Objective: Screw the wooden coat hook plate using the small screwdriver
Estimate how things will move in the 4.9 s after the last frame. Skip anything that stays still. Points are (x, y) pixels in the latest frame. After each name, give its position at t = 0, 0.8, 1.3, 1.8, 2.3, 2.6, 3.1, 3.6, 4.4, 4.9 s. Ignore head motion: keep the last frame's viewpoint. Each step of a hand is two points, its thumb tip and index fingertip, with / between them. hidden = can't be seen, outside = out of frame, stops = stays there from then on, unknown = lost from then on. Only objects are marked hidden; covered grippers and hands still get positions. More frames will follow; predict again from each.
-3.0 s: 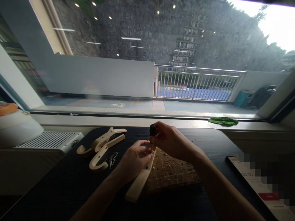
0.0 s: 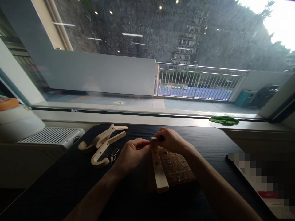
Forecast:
wooden coat hook: (157, 166) (158, 165) (154, 167) (152, 167) (151, 168) (153, 167) (152, 168) (153, 170) stops
small black-handled screwdriver: (160, 138) (160, 138) (158, 140) (156, 141) (156, 141) (155, 142) (156, 142) (164, 134) (160, 131) (161, 133)
left hand: (153, 146)/(155, 144) (156, 150)/(159, 152) (152, 145)/(154, 142) (153, 148)/(156, 146) (154, 149)/(157, 148) (154, 151)/(159, 147) (153, 151)/(156, 152) stops
right hand: (154, 142)/(155, 141) (154, 143)/(155, 142) (152, 143)/(155, 144) (152, 144)/(152, 143) (151, 144)/(153, 145) (151, 144)/(151, 143) (152, 144)/(152, 144) (160, 139)/(155, 134) (158, 128)/(157, 130) (159, 128)/(157, 129)

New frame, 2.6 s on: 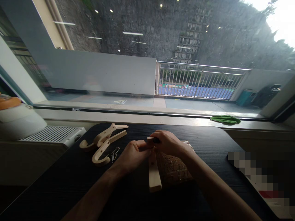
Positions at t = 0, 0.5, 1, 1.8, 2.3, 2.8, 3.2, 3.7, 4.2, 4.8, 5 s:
small black-handled screwdriver: (156, 141) (156, 141) (165, 133) (160, 130) (162, 132) (163, 130) (160, 131) (158, 132) (155, 132) stops
left hand: (155, 149)/(160, 146) (154, 150)/(157, 150) (153, 151)/(156, 152) stops
right hand: (152, 143)/(152, 142) (153, 143)/(153, 143) (161, 138)/(155, 133) (159, 127)/(157, 129) (159, 127)/(158, 128) (161, 125)/(159, 126) (159, 127)/(157, 128) (157, 130)/(153, 126) (161, 131)/(148, 120) (160, 130)/(146, 122) (157, 131)/(149, 121)

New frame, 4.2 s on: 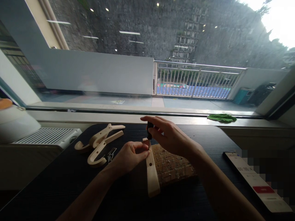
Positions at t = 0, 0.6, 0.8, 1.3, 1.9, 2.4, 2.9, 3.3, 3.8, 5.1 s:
right hand: (156, 130)/(143, 120) (154, 130)/(141, 122) (151, 131)/(144, 121) (151, 129)/(144, 121) (151, 128)/(143, 121) (153, 126)/(146, 120) (150, 128)/(146, 121) (149, 130)/(143, 120) (152, 128)/(145, 120) (157, 128)/(145, 120)

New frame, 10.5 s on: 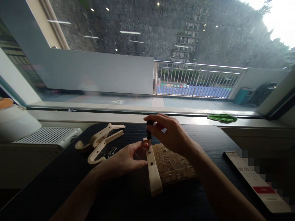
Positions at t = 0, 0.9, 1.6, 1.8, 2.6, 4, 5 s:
wooden coat hook: (153, 168) (149, 169) (147, 170) (142, 170) (148, 171) (151, 166) (149, 167)
left hand: (150, 163)/(153, 151) (151, 151)/(154, 153) (152, 148)/(156, 154) (152, 150)/(155, 156) (154, 152)/(155, 154) (160, 148)/(155, 151) (155, 146)/(151, 158)
right hand: (152, 127)/(145, 121) (152, 128)/(144, 121) (152, 129)/(143, 122) (151, 130)/(143, 123) (155, 130)/(147, 124) outside/(289, 218) (152, 126)/(144, 120)

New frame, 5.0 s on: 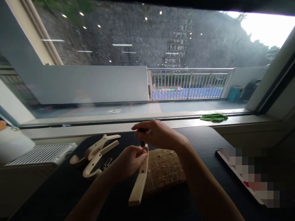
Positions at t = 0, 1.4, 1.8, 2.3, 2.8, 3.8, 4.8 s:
wooden coat hook: (142, 175) (147, 174) stops
left hand: (147, 153)/(144, 165) (145, 158)/(148, 156) (145, 157)/(148, 160) (145, 158)/(149, 159) (145, 157)/(150, 159) (146, 158)/(150, 156) (146, 156)/(150, 153)

